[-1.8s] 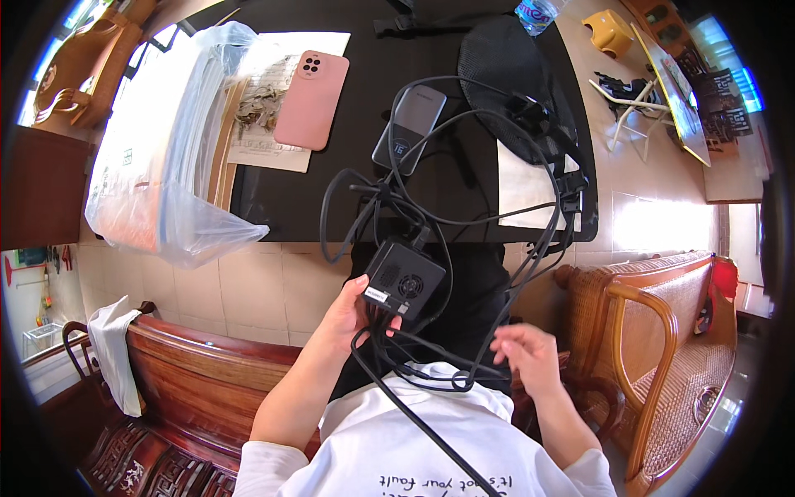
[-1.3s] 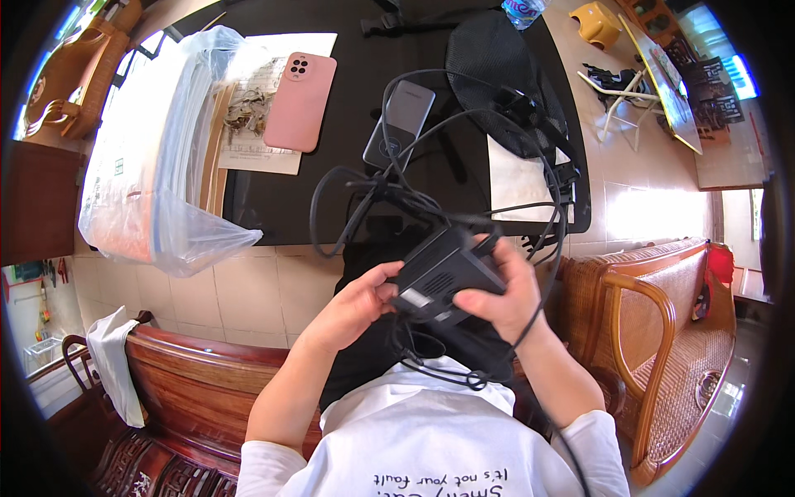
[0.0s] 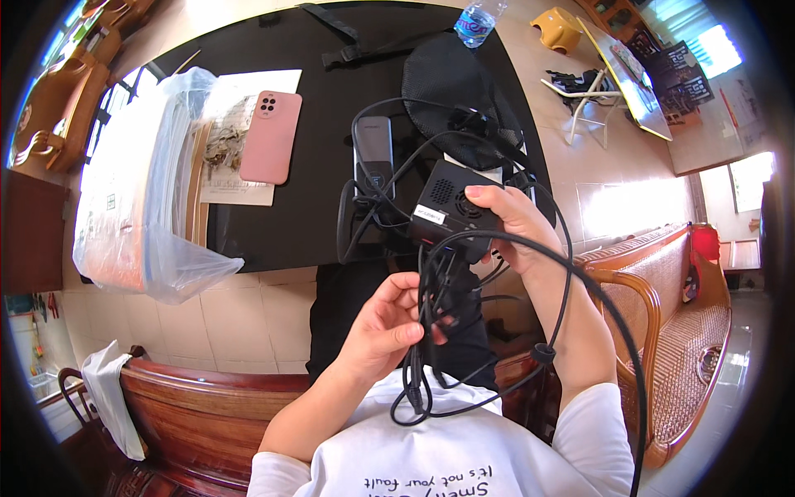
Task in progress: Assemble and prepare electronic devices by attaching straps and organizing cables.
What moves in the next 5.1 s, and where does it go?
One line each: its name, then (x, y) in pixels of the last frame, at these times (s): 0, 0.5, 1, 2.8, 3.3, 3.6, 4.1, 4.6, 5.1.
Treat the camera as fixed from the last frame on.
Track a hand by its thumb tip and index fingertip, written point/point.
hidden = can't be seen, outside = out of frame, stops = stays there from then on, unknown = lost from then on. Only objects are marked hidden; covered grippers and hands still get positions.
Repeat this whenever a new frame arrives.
black box device with fan vent: (457, 205) (477, 194) (422, 154) (302, 251) (298, 254) (288, 248) (301, 240) (309, 267) (357, 320)
tangled black cables: (441, 292) (421, 269) (403, 261) (420, 266) (408, 249) (409, 256) (432, 267) (429, 260) (433, 266)
left hand: (417, 326)/(427, 285) (292, 343)/(292, 330) (417, 413)/(452, 409) (283, 290)/(319, 239) (288, 292)/(316, 242) (281, 287)/(304, 235) (292, 281)/(314, 230) (299, 304)/(318, 255) (351, 357)/(363, 305)
right hand: (473, 188)/(455, 208) (500, 172)/(478, 180) (444, 125)/(427, 133) (461, 286)/(425, 282) (596, 286)/(598, 267) (618, 315)/(627, 298) (506, 350)/(504, 322) (443, 286)/(473, 230) (480, 265)/(496, 234)

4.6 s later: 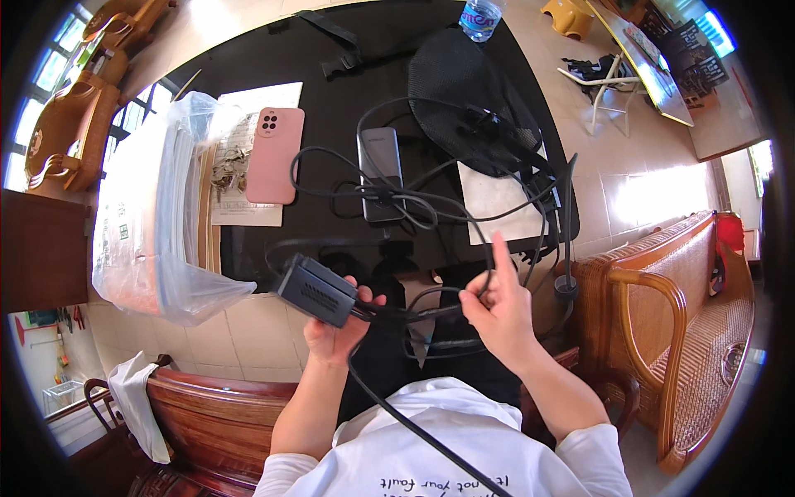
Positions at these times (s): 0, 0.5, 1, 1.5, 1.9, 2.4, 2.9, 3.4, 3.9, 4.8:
black box device with fan vent: (317, 291) (366, 345) (384, 313) (393, 303) stops
black mesh waist bag: (465, 99) (465, 99) (465, 99) (452, 92) (468, 72) (438, 28) (314, 39) (168, 24) outside (335, 91)
tangled black cables: (441, 280) (445, 287) (435, 261) (446, 251) (446, 251) (446, 251) (446, 251) (442, 244) (443, 253) (432, 267)
left hand: (310, 326)/(329, 274) (364, 376)/(376, 323) (378, 352)/(387, 307) (374, 332)/(379, 303) (339, 332)/(342, 295) (402, 95)/(367, 53) (248, 14)/outside (132, 16)/outside unknown
right hand: (459, 302)/(490, 241) (497, 281)/(512, 250) (560, 334)/(527, 310) (495, 114)/(505, 113) (495, 71)/(490, 71) (477, 11)/(482, 20) (485, 149)/(477, 95) (506, 190)/(499, 166) (542, 191)/(540, 186) (385, 40)/(359, 9)

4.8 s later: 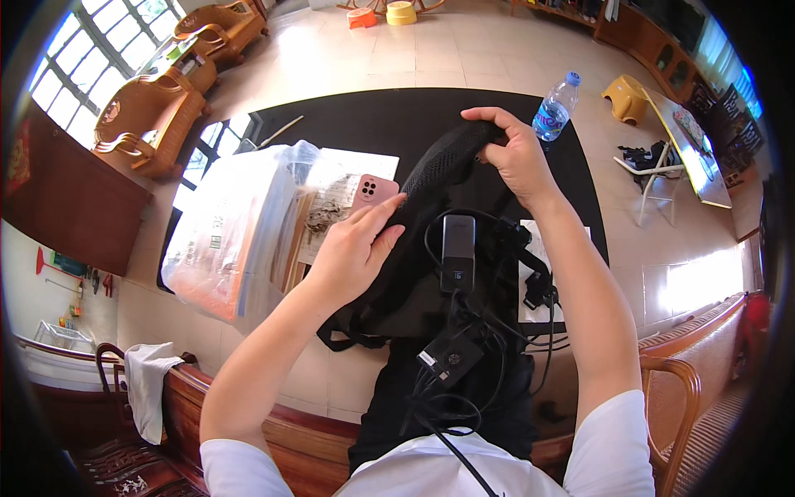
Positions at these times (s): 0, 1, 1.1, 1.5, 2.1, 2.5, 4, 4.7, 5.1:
black box device with fan vent: (451, 357) (451, 357) (451, 357) (451, 357) (451, 357) (451, 357) (458, 360) (365, 396) (371, 393)
black mesh waist bag: (435, 180) (439, 204) (446, 206) (436, 201) (420, 196) (414, 192) (366, 235) stops
left hand: (400, 233)/(398, 193) (432, 248)/(439, 254) (428, 285)/(426, 261) (417, 284)/(412, 278) (367, 241)/(369, 231) (360, 216)/(359, 219) (457, 384)/(449, 320) (378, 422)/(338, 363) (390, 407)/(352, 370)
right hand: (481, 150)/(464, 119) (439, 294)/(458, 284) (445, 276)/(451, 281) (434, 276)/(445, 276) (422, 238)/(428, 233) (391, 208)/(402, 211) (478, 380)/(480, 340) (610, 364)/(601, 351) (471, 341)/(489, 305)

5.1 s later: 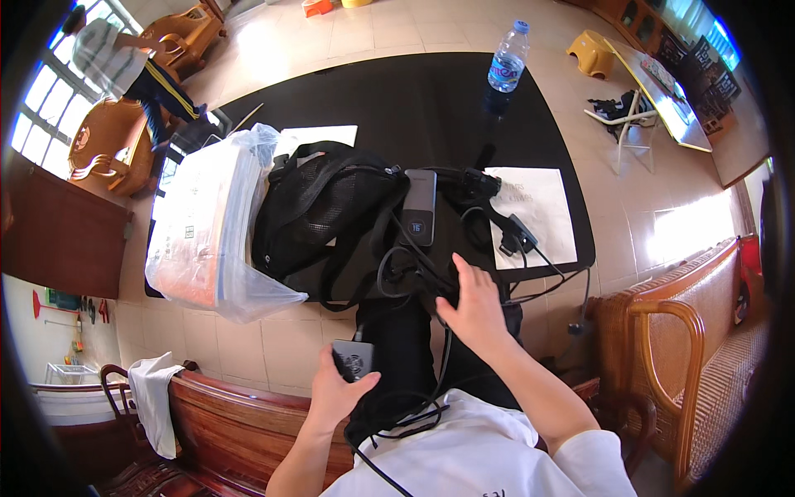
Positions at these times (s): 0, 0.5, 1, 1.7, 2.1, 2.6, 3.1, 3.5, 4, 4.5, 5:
black box device with fan vent: (353, 362) (396, 351) (389, 346) (378, 340) (331, 395) (288, 437) (325, 409) (402, 390) (443, 401) stops
gray power bank: (417, 207) (417, 207) (425, 190) (247, 218) (119, 223) hidden hidden (166, 406) (375, 387) (429, 371) (422, 379)
tangled black cables: (422, 280) (419, 271) (437, 276) (438, 290) (445, 292) (443, 304) (427, 308) (478, 290) (488, 328) (505, 329) (491, 318)
left hand: (374, 374)/(333, 341) (408, 367)/(370, 330) (443, 227)/(407, 170) (217, 219)/(260, 144) (97, 253)/(113, 176) unknown
right hand: (445, 297)/(458, 258) (519, 208)/(509, 202) (505, 142)/(504, 151) (522, 172)/(524, 147) (539, 238)/(535, 219) (412, 395)/(427, 331) (527, 338)/(518, 332) (613, 261)/(607, 258) (623, 324)/(616, 317) (629, 352)/(626, 340) (620, 375)/(614, 364)

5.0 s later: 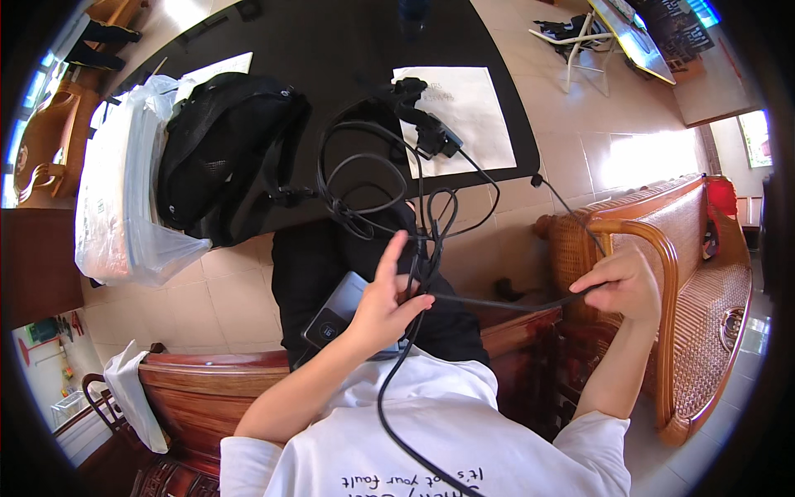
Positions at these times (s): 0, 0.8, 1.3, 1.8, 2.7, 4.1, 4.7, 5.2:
small black camera with strap: (437, 138) (437, 138) (437, 138) (437, 138) (530, 127) outside (341, 441) (341, 447)
small black camera with strap: (406, 94) (406, 94) (406, 94) (406, 94) (642, 81) hidden (569, 448) (494, 427)
tangled black cables: (416, 236) (376, 254) (413, 254) (463, 238) (430, 250) (457, 386) (449, 379) (423, 389)
left hand: (421, 305)/(413, 247) (354, 320)/(311, 264) (443, 223)/(405, 216) (246, 292)/(368, 180) (204, 408)/(211, 371) (454, 436)/(457, 368) (433, 361)/(433, 344) (427, 351)/(401, 347)
right hand: (587, 302)/(579, 288) (670, 261)/(664, 249) (459, 441)/(481, 431) (521, 288)/(528, 270) (608, 83)/(631, 58) unknown

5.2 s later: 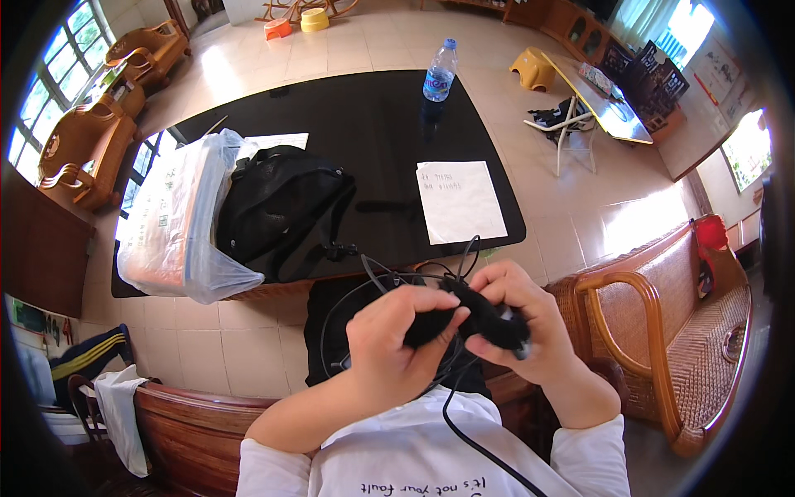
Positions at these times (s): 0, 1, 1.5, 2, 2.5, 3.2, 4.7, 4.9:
small black camera with strap: (426, 326) (422, 318) (389, 319) (445, 313) (379, 213) (439, 201) (470, 202) (470, 202)
small black camera with strap: (502, 326) (516, 262) (457, 261) (512, 249) (601, 257) (692, 226) hidden hidden
tangled black cables: (453, 354) (471, 342) (466, 351) (460, 371) (485, 322) (489, 305) hidden (516, 348)
left hand: (458, 313)/(446, 301) (456, 292)/(454, 234) (390, 271)/(419, 204) (472, 345)/(455, 235) (403, 213)/(396, 188) (469, 231)/(472, 223) (511, 252)/(519, 226) (474, 104)/(482, 60)
right hand: (465, 342)/(478, 312) (487, 291)/(508, 193) (484, 309)/(564, 167) (468, 294)/(488, 227) (607, 275)/(514, 204) (686, 243)/(665, 198) unknown

